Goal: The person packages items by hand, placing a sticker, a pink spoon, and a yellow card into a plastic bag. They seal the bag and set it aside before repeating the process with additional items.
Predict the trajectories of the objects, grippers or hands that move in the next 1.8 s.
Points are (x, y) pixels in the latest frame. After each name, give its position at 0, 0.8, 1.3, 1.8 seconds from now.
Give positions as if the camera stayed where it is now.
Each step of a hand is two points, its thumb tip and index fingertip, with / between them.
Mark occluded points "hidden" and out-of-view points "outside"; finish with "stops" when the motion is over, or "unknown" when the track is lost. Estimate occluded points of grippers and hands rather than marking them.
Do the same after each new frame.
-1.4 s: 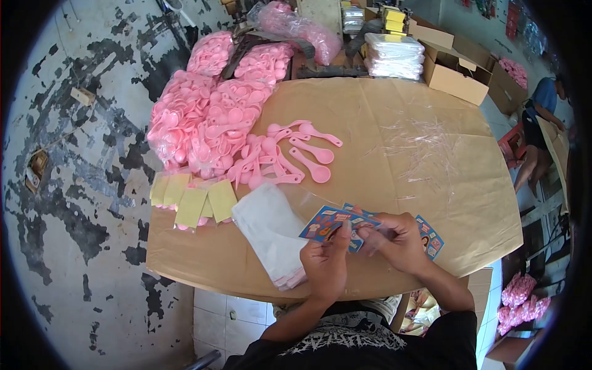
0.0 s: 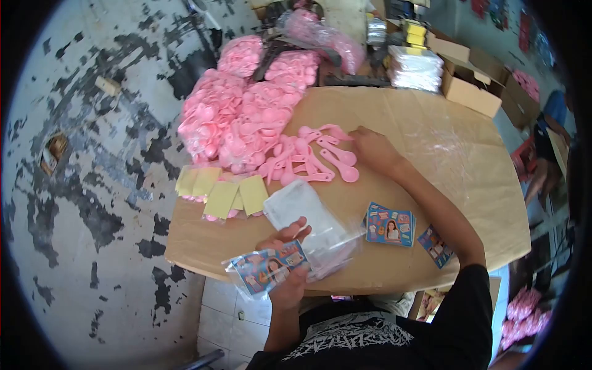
clear plastic bag with blue sticker: (270, 267) (276, 236) (264, 240) (263, 239)
pink plastic spoon: (342, 135) (328, 206) (349, 212) (336, 178)
left hand: (305, 268)/(277, 239) (280, 238)/(274, 206) (287, 238)/(261, 206) (296, 242)/(262, 206)
right hand: (356, 145)/(353, 135) (346, 206)/(342, 199) (371, 197)/(361, 197) (362, 183)/(342, 176)

